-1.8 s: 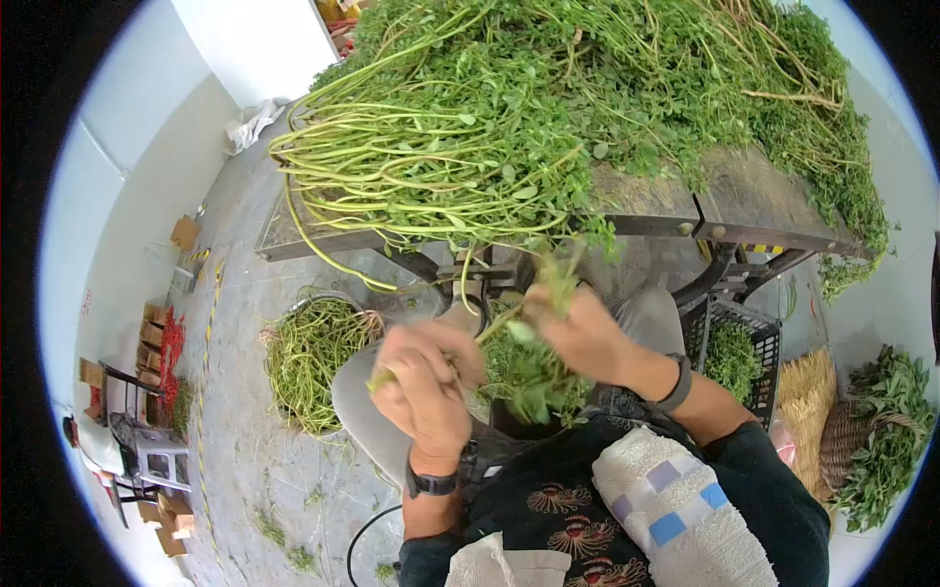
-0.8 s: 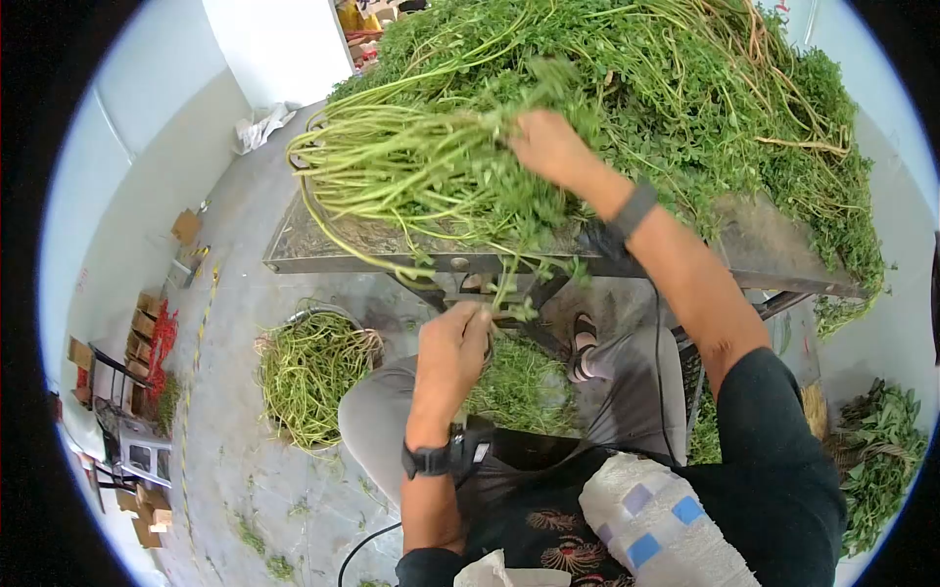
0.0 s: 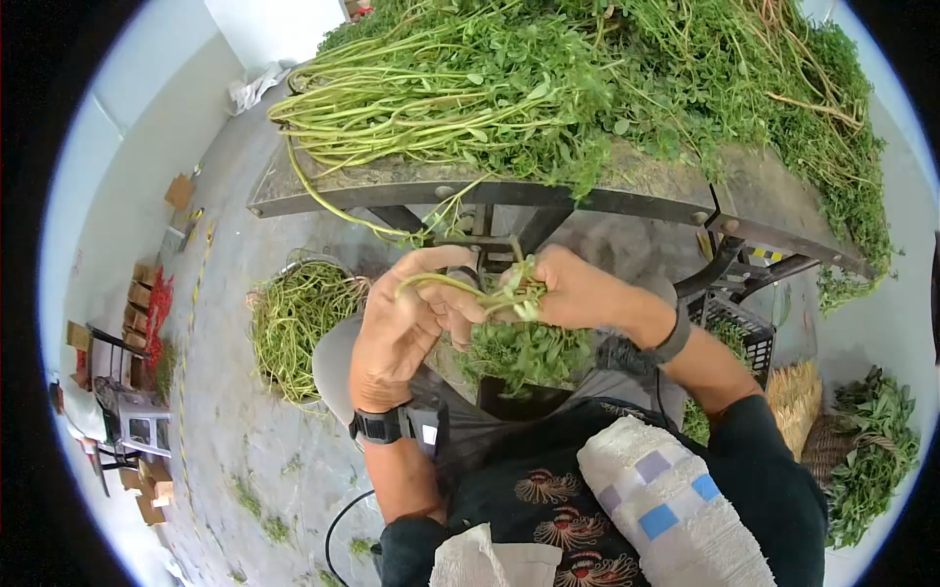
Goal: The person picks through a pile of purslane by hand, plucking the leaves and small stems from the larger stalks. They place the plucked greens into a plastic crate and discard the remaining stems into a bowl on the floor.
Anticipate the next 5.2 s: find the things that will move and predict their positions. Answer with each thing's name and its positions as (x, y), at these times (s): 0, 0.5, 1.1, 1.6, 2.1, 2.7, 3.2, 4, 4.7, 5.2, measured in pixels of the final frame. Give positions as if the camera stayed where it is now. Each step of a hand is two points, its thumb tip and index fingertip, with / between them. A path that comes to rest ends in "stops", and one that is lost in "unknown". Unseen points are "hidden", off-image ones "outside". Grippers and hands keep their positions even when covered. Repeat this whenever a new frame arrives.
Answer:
bunch of leafy purslane sprigs: (532, 338) (571, 360) (504, 344) (518, 359) (549, 332) (608, 315) (592, 305) (575, 329) (606, 308) (573, 127)
curved purslane stalk: (448, 282) (418, 278) (451, 275) (441, 274) (481, 290) hidden hidden hidden hidden hidden
small purslane sprig: (448, 210) (448, 210) (448, 210) (448, 210) (448, 210) (447, 213) (556, 270) (516, 283) hidden hidden
left hand: (461, 284)/(475, 272) (388, 253)/(411, 260) (431, 256)/(458, 262) (413, 256)/(439, 257) (421, 231)/(454, 252) (454, 206)/(433, 199) (568, 286)/(565, 294) (529, 275)/(530, 271) (237, 270)/(180, 287) (371, 87)/(377, 102)
right hand: (506, 322)/(495, 311) (557, 325)/(535, 309) (500, 338)/(489, 321) (505, 338)/(494, 328) (533, 283)/(522, 305) (600, 263)/(595, 278) (574, 263)/(559, 264) (561, 323)/(549, 326) (591, 260)/(587, 276) (594, 137)/(586, 104)

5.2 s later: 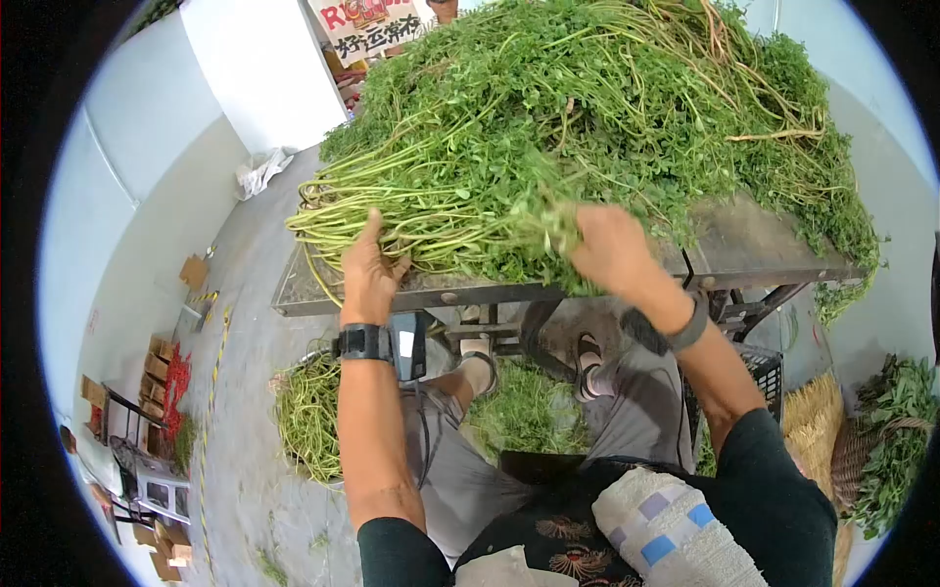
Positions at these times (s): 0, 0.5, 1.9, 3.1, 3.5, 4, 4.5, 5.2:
bunch of leafy purslane sprigs: (546, 232) (662, 292) (484, 291) (485, 361) (520, 377) (477, 328) (483, 336) (492, 364)
long branching purslane stalk: hidden (402, 264) (405, 318) (415, 303) (418, 296) (419, 294) (429, 297) (430, 311)
left hand: (376, 209)/(381, 218) (348, 222)/(375, 223) (357, 246)/(390, 239) (379, 240)/(397, 268) (367, 244)/(381, 267) (368, 247)/(379, 268) (382, 256)/(399, 273) (387, 260)/(397, 274)
right hand: (565, 238)/(555, 209) (638, 268)/(640, 251) (454, 277)/(456, 257) (460, 342)/(464, 345) (494, 344)/(495, 349) (449, 329)/(457, 297) (469, 338)/(466, 326) (467, 377)/(467, 364)

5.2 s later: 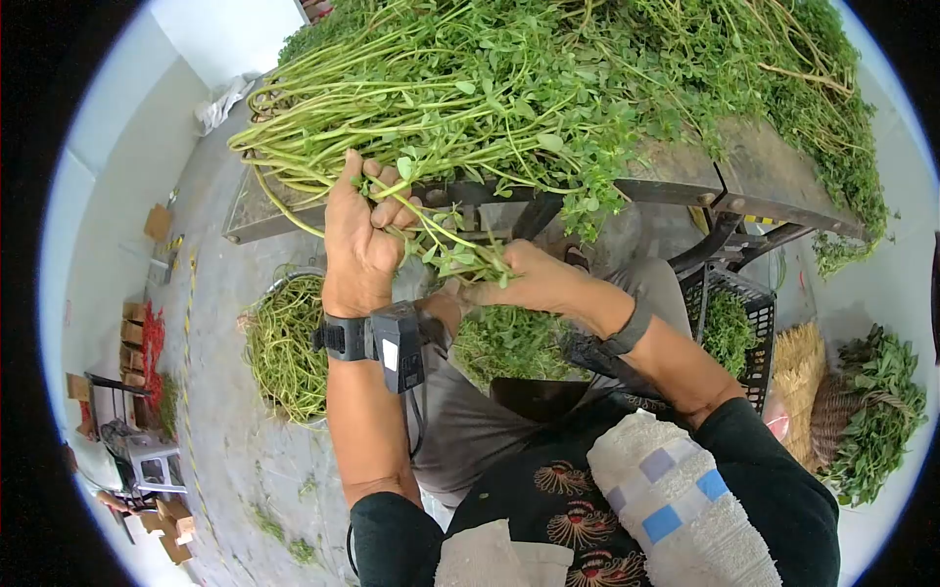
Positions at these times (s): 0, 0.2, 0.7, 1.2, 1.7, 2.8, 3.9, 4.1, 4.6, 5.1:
bunch of leafy purslane sprigs: (496, 282) (505, 289) (545, 290) (456, 242) (474, 214) (552, 270) (518, 276) (515, 261) (775, 270) (776, 350)
long branching purslane stalk: (416, 214) (415, 215) (400, 225) (396, 225) (375, 244) (402, 244) (409, 244) (406, 239) (414, 239) (422, 254)
left hand: (356, 151)/(371, 166) (352, 153)/(369, 171) (338, 156)/(355, 176) (342, 153)/(363, 177) (342, 151)/(356, 188) (365, 151)/(380, 178) (388, 153)/(409, 188) (385, 146)/(410, 185) (397, 202)/(386, 165) (412, 220)/(388, 161)
right hand: (465, 300)/(462, 281) (481, 300)/(484, 292) (545, 235)/(530, 230) (427, 245)/(417, 226) (454, 203)/(447, 187) (556, 210)/(539, 212) (507, 230)/(488, 214) (499, 233)/(494, 221) (799, 241)/(789, 244) (783, 329)/(791, 330)

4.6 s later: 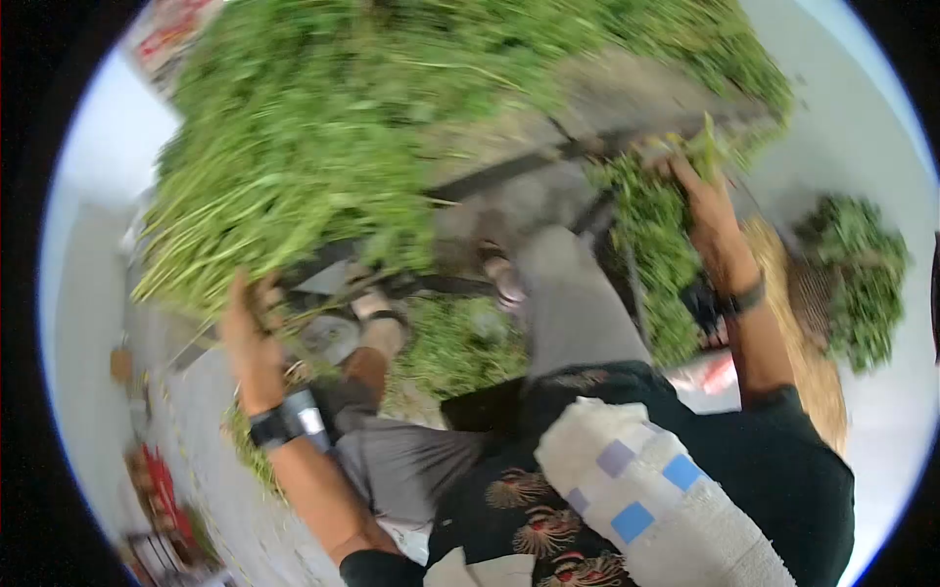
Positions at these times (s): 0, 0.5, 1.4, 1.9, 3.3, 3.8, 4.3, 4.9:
bunch of leafy purslane sprigs: (654, 198) (716, 265) (695, 284) hidden hidden hidden hidden hidden
long branching purslane stalk: (294, 320) (300, 334) (308, 299) (324, 302) hidden hidden hidden hidden
leafy purslane sprigs: hidden hidden hidden (668, 338) (691, 305) (687, 295) (691, 283) (670, 285)
left hand: (265, 296)/(247, 267) (277, 310)/(239, 269) (232, 289)/(228, 274) (287, 295)/(293, 293) (677, 285)/(667, 288) (676, 259)/(672, 264) (703, 269)/(702, 265) (671, 269)/(668, 275)
right hand: (672, 155)/(663, 163) (714, 242)/(725, 238) (708, 213)/(701, 209) (665, 345)/(664, 334) (696, 282)/(684, 285) (685, 285)/(676, 294) (679, 276)/(669, 281) (669, 289)/(661, 280)

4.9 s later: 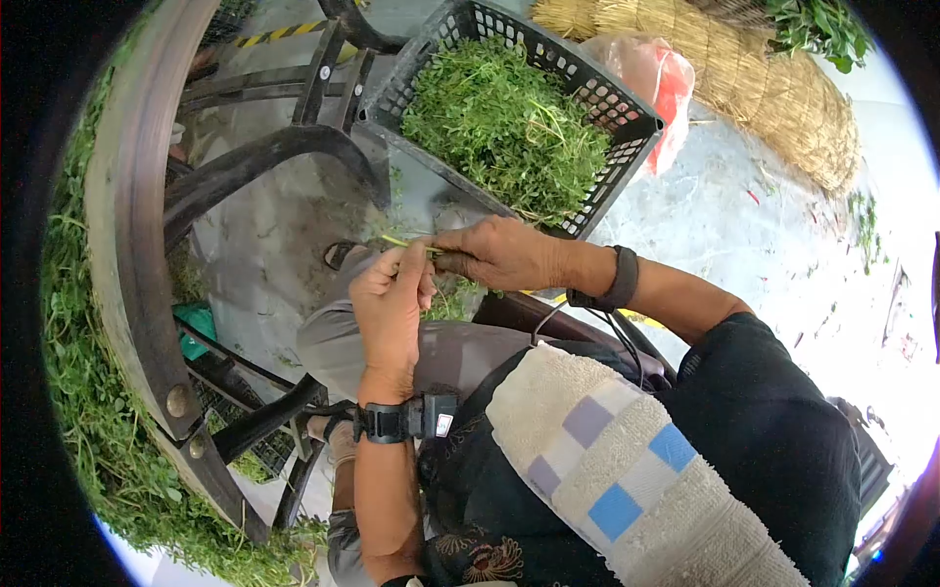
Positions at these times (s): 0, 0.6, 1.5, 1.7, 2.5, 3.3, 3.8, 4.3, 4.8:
leafy purslane sprigs: (448, 257) (553, 141) hidden hidden hidden hidden hidden hidden hidden
bunch of short stem pieces: hidden (406, 253) (386, 272) (397, 254) (382, 273) (400, 276) (346, 301) (349, 314) (339, 340)
thin branching purslane sprigs: hidden hidden (544, 128) (502, 146) (431, 251) (458, 221) (408, 277) (397, 313) (526, 126)
left hand: (421, 248)/(430, 248) (410, 253)/(415, 244) (385, 269)/(395, 262) (400, 253)/(409, 240) (409, 254)/(417, 265) (443, 269)/(447, 263) (325, 293)/(354, 289) (314, 305)/(345, 308) (312, 324)/(340, 337)
right hand: (451, 264)/(433, 254) (548, 157)/(557, 132) (523, 137)/(533, 132) (494, 163)/(495, 159) (441, 266)/(439, 252) (474, 225)/(477, 215) (493, 177)/(481, 161) (433, 327)/(428, 305) (518, 132)/(538, 110)

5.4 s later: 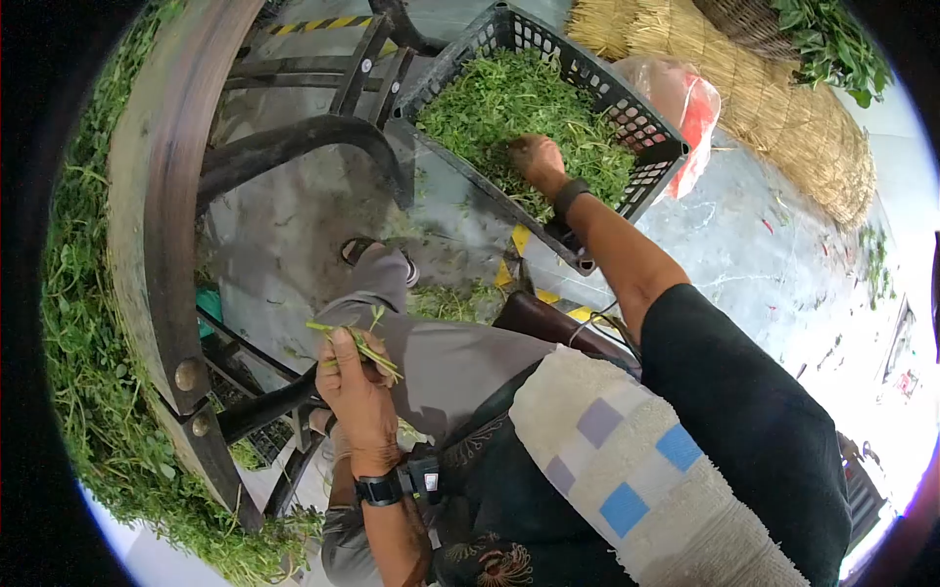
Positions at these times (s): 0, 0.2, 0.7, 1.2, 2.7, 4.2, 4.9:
bunch of short stem pieces: (357, 346) (363, 347) (371, 350) (392, 339) (350, 314) (346, 323) (377, 340)
long-stemmed purslane sprig: hidden hidden hidden (572, 140) (425, 284) (424, 298) (420, 321)
left hand: (343, 335)/(362, 344) (341, 333)/(360, 340) (360, 338)/(378, 347) (388, 323)/(401, 330) (352, 294)/(364, 284) (346, 302)/(359, 290) (388, 323)/(402, 318)
right hand: (510, 152)/(513, 147) (554, 162)/(557, 158) (567, 143)/(576, 138) (562, 98)/(547, 98) (429, 291)/(432, 305) (437, 307)/(433, 313) (538, 176)/(537, 155)

